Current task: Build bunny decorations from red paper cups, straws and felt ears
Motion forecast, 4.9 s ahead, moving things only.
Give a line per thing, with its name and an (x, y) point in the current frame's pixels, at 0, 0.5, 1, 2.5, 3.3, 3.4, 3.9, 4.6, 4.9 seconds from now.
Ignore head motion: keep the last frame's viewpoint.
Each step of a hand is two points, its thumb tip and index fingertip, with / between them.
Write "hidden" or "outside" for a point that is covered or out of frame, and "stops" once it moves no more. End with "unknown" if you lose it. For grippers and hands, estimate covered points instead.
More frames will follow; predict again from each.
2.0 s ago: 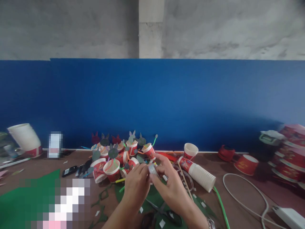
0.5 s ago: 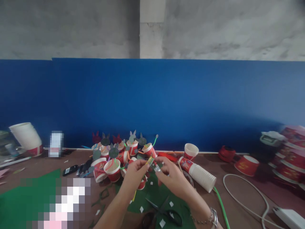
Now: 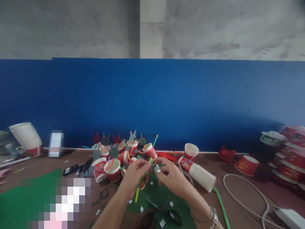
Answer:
clear tape roll: (157, 169) (157, 170) (156, 166) (153, 171) (151, 165) (150, 165) (148, 172) (151, 185) (152, 189)
black-handled scissors: (163, 212) (163, 212) (163, 212) (163, 212) (161, 188) (163, 185) (165, 170) (170, 181) (170, 185)
bundle of yellow, green and white straws: (142, 177) (144, 175) (145, 173) (144, 172) (139, 178) (139, 178) (140, 168) (142, 175) (145, 179)
left hand: (152, 163)/(150, 167) (154, 164)/(152, 168) (153, 164)/(151, 169) (152, 168)/(149, 170) (150, 162)/(146, 165) (150, 161)/(146, 165) (147, 164)/(146, 166) (150, 176)/(152, 177) (153, 179)/(153, 185)
right hand: (160, 174)/(153, 161) (156, 169)/(153, 174) (154, 167)/(151, 159) (169, 198)/(166, 196) (173, 190)/(166, 185) (175, 186)/(168, 182) (170, 175)/(161, 165) (180, 189)/(167, 180) (181, 192)/(167, 185)

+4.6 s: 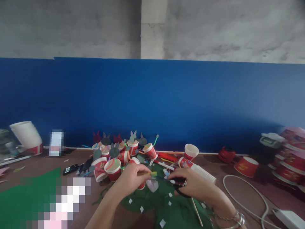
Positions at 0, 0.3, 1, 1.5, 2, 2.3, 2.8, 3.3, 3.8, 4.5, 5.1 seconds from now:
clear tape roll: (152, 185) (153, 189) (153, 196) (153, 194) (152, 194) (153, 195) (155, 190) (149, 198) stops
black-handled scissors: (171, 181) (171, 185) (170, 189) (170, 187) (168, 187) (169, 190) (168, 189) (170, 189) (166, 193) stops
bundle of yellow, green and white straws: (143, 174) (146, 179) (149, 183) (149, 181) (148, 179) (148, 178) (146, 176) (147, 181) (152, 181) (153, 182) (148, 178)
left hand: (151, 176)/(153, 177) (153, 179)/(154, 185) (154, 183)/(156, 187) (154, 181)/(153, 185) (151, 180)/(151, 184) (151, 179)/(151, 183) (150, 176)/(151, 179) (151, 165)/(150, 165) (156, 167)/(152, 167) (157, 168)/(154, 169) (154, 165)/(155, 165)
right hand: (181, 190)/(167, 180) (181, 192)/(167, 185) (176, 196)/(164, 187) (176, 195)/(165, 190) (173, 195)/(164, 189) (172, 196)/(167, 194) (171, 200)/(165, 192) (173, 190)/(170, 182) (160, 165)/(156, 168) (155, 163)/(156, 167) (157, 162)/(156, 166)

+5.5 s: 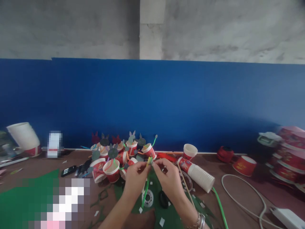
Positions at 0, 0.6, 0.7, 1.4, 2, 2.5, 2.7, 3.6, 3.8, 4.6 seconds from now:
bundle of yellow, green and white straws: (146, 180) (149, 182) (149, 182) (151, 184) (152, 187) (155, 187) (154, 186) (154, 173) (154, 171) (144, 164)
left hand: (151, 165)/(152, 165) (154, 166)/(155, 165) (155, 167)/(156, 165) (159, 172)/(158, 174) (159, 178)/(157, 180) (161, 177)/(158, 178) (161, 178)/(158, 181) (150, 163)/(152, 172) (152, 164)/(153, 173) (144, 158)/(147, 162)
right hand: (154, 163)/(154, 167) (155, 162)/(154, 166) (155, 162)/(154, 165) (152, 165)/(156, 171) (154, 163)/(155, 170) (154, 164)/(157, 172) (155, 163)/(159, 171) (154, 161)/(154, 171) (154, 161)/(154, 174) (156, 177)/(150, 165)

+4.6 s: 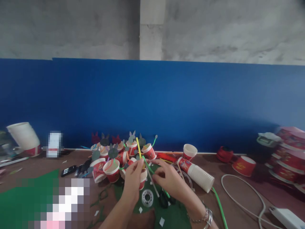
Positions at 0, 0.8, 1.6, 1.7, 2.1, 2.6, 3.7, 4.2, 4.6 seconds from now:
bundle of yellow, green and white straws: (144, 163) (148, 165) (154, 168) (155, 170) (155, 169) (158, 168) (162, 161) (158, 166) (156, 164)
red paper cup: (142, 180) (142, 180) hidden hidden hidden hidden (151, 171) stops
left hand: (144, 158)/(147, 162) (147, 159)/(150, 163) (155, 166)/(155, 179) (157, 168)/(153, 184) (159, 171)/(154, 187) (158, 167)/(164, 175) (147, 175)/(148, 151) (154, 173)/(149, 150) (156, 174)/(147, 148)
right hand: (156, 176)/(150, 165) (158, 163)/(156, 164) (154, 166)/(156, 175) (153, 168)/(155, 176) (153, 167)/(158, 179) (157, 161)/(159, 171) (162, 163)/(157, 167) (161, 167)/(152, 163) (158, 167)/(151, 168)

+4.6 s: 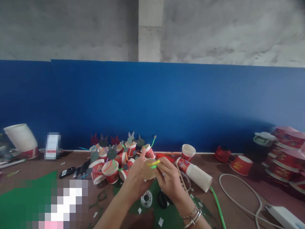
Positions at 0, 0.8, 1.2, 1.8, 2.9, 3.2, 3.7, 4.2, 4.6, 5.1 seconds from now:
bundle of yellow, green and white straws: (154, 165) (158, 163) (156, 175) (165, 187) (160, 180) (159, 178) (161, 176) (163, 173) (154, 162) (145, 163)
red paper cup: (149, 170) (150, 171) (154, 175) (160, 188) (155, 178) (156, 179) (157, 184) (155, 180) (151, 164) (142, 164)
left hand: (155, 174)/(146, 148) (159, 179)/(151, 158) (161, 192)/(158, 165) (165, 214)/(164, 177) (162, 197)/(160, 170) (160, 196)/(159, 170) (160, 190)/(160, 175) (163, 192)/(161, 170) (155, 174)/(141, 153) (154, 171)/(147, 158)
right hand: (157, 167)/(150, 168) (156, 163)/(154, 166) (187, 151)/(169, 149) (159, 164)/(159, 170) (157, 173)/(158, 179) (159, 163)/(157, 169) (157, 169)/(154, 173) (156, 170)/(151, 169) (156, 168)/(156, 172) (152, 177)/(152, 188)

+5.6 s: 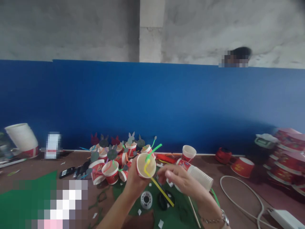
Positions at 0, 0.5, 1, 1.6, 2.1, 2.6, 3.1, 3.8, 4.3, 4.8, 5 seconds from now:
bundle of yellow, green and white straws: (149, 167) (154, 166) (157, 174) (157, 179) (159, 182) (160, 183) (156, 180) (158, 174) (155, 174) (155, 180) (156, 178)
red paper cup: (145, 167) (149, 171) (154, 175) (153, 175) (155, 178) (155, 178) (155, 177) (151, 169) (152, 172) (155, 176) (153, 174)
left hand: (153, 173)/(143, 155) (154, 178)/(150, 162) (161, 187)/(151, 163) (159, 190)/(153, 166) (158, 192)/(156, 168) (157, 190)/(155, 169) (159, 196)/(160, 167) (150, 179)/(150, 161) (157, 185)/(154, 163) (159, 196)/(158, 167) (157, 192)/(156, 168)
right hand: (162, 175)/(157, 177) (155, 172)/(153, 177) (164, 159)/(161, 157) (157, 167)/(163, 180) (163, 173)/(158, 176) (161, 172)/(157, 174) (161, 160)/(158, 169) (160, 168)/(158, 168) (159, 164)/(159, 164) (160, 159)/(156, 161) (162, 169)/(157, 167)

